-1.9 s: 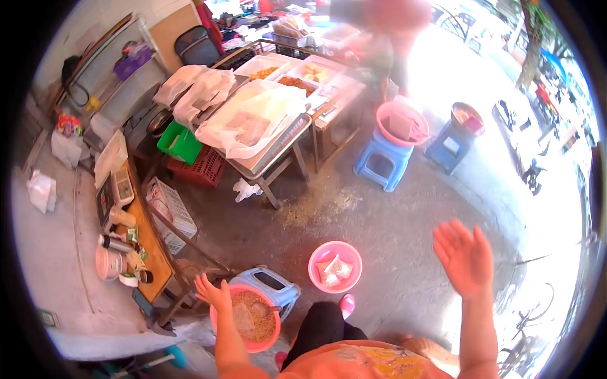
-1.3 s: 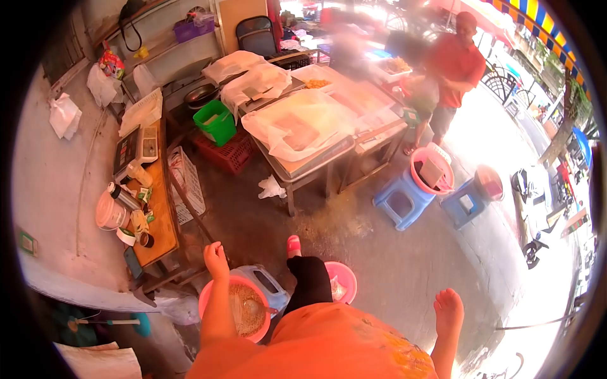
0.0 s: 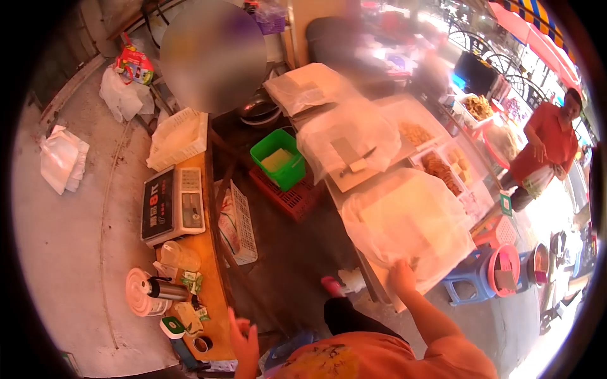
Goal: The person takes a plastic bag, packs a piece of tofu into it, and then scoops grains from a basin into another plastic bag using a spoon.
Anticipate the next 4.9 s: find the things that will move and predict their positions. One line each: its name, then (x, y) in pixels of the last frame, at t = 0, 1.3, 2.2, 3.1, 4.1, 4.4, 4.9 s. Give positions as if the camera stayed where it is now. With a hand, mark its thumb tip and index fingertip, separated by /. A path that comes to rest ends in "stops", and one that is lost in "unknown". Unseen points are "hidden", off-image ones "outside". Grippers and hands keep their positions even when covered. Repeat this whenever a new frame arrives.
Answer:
clear plastic bag: hidden (60, 158) (57, 149) (227, 116) (339, 128) (332, 121) (341, 82)
left hand: (254, 326)/(232, 310) (69, 146)/(66, 153) (63, 150)/(64, 161) (212, 117)/(223, 117) (332, 122)/(338, 121) (327, 101)/(327, 104) (336, 54)/(357, 54)
right hand: (392, 269)/(396, 268) (249, 163)/(250, 159) (225, 157)/(230, 155) (244, 96)/(247, 98) (345, 132)/(355, 128) (343, 143)/(348, 141) (332, 115)/(323, 112)

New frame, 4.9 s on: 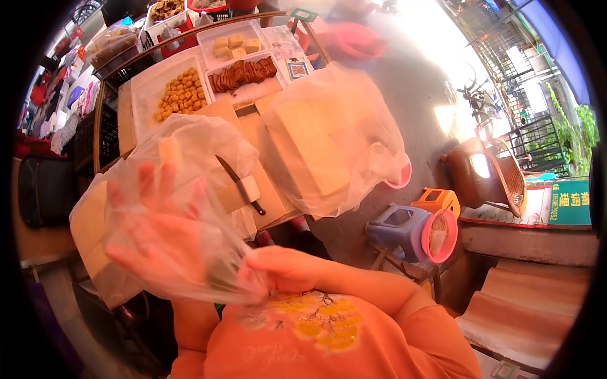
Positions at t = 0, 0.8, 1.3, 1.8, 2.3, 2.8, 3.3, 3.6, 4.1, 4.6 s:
clear plastic bag: (180, 237) (224, 227) (265, 205) (269, 206) (274, 205) (270, 220) (265, 242) (229, 245) (219, 271) (161, 260)
piece of tofu: hidden hidden (341, 172) (341, 172) (341, 172) (340, 179) (269, 226) (234, 238) (229, 278) (167, 247)
white gauze cover cloth: (332, 137) (334, 134) (327, 111) (328, 117) stops
flat metal tofu cleaver: hidden hidden (379, 150) (370, 155) (376, 191) (349, 198) (294, 198) (333, 198) stops
left hand: (113, 254)/(103, 183) (146, 240)/(175, 183) (184, 218)/(216, 162) (203, 206)/(233, 169) (210, 192)/(247, 163) (222, 195)/(257, 176) (230, 206)/(272, 199) (223, 226)/(253, 209) (224, 234)/(270, 244) (142, 220)/(172, 203)
right hand: (250, 253)/(239, 268) (353, 154)/(371, 138) (362, 76)/(361, 79) (377, 139)/(387, 125) (393, 196)/(397, 199) (364, 201)/(363, 202) (315, 206)/(320, 192) (349, 192)/(355, 186) (241, 226)/(248, 227) (218, 255)/(215, 250)

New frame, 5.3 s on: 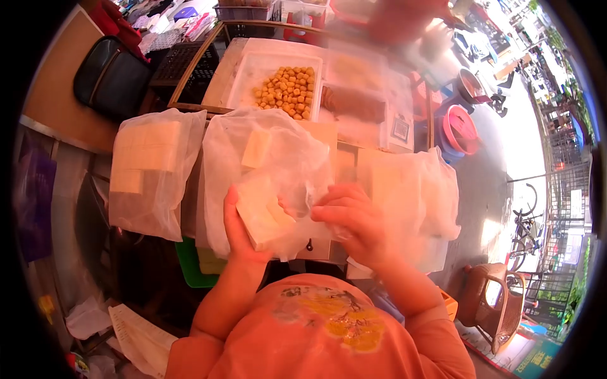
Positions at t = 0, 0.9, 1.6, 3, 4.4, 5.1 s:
clear plastic bag: (283, 216) (367, 99) hidden (413, 143) (413, 143) hidden
piece of tofu: (263, 214) (363, 102) hidden (411, 143) (411, 143) hidden
white gauze cover cloth: (412, 197) (412, 197) (412, 197) (394, 213) (370, 151) (370, 151)
left hand: (230, 188)/(265, 182) (264, 232)/(271, 230) (259, 259)/(264, 256) (243, 293)/(247, 288) (479, 286)/(479, 283) (455, 249)/(453, 239)
right hand: (328, 223)/(317, 214) (381, 90)/(383, 97) (395, 96)/(396, 93) (403, 290)/(404, 288) (439, 325)/(438, 322) (453, 321)/(451, 319)

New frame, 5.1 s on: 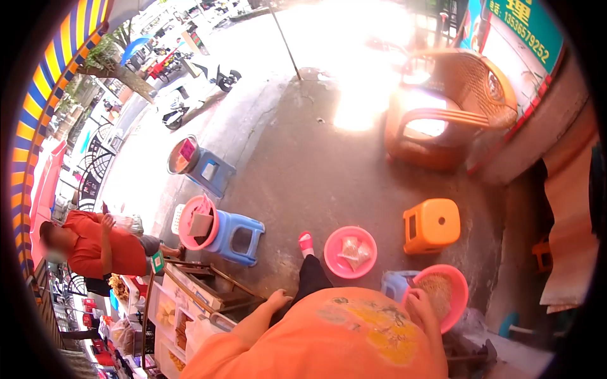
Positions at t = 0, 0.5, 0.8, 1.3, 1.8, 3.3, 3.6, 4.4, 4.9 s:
left hand: (293, 298)/(286, 291) (247, 197)/(247, 196) (234, 210)/(234, 212) (252, 203)/(254, 204) (292, 117)/(300, 127) (419, 108)/(428, 113) (439, 98)/(439, 110) (515, 165)/(508, 181) (483, 193)/(483, 197)
right hand: (409, 295)/(409, 292) (314, 211)/(317, 208) (349, 229)/(352, 228) (366, 236)/(365, 239) (298, 112)/(304, 110) (417, 54)/(427, 54) (451, 87)/(464, 96) (421, 249)/(418, 249) (442, 201)/(436, 203)

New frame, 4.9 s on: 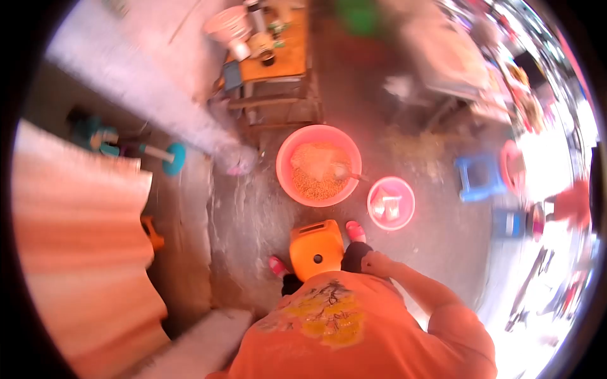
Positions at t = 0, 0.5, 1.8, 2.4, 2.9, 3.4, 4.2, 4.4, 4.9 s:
left hand: (289, 300)/(283, 295) (274, 243)/(269, 236) (280, 213)/(285, 205) (286, 211)/(287, 208) (325, 173)/(319, 158) (310, 162)/(310, 162) stops
right hand: (361, 273)/(364, 271) (344, 285)/(348, 285) (345, 215)/(347, 209) (347, 226)/(349, 220) (355, 199)/(366, 193) (355, 174)/(355, 174) (353, 177)/(351, 177) (361, 179)/(355, 177) (346, 173)/(347, 170)

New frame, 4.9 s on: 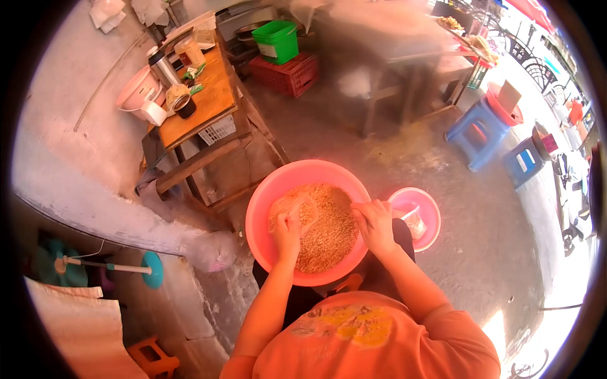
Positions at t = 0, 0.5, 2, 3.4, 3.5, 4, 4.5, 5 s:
metal spoon: (345, 201) (332, 210) (351, 222) (336, 207) (350, 206) (332, 216) (349, 217) (327, 217)
right hand: (355, 212)/(354, 208) (350, 216)/(347, 214) (375, 217)/(368, 217) (352, 226)/(352, 220) (363, 218)/(362, 212) (348, 227)/(347, 220) (366, 218)/(363, 216) (347, 231)/(345, 225)

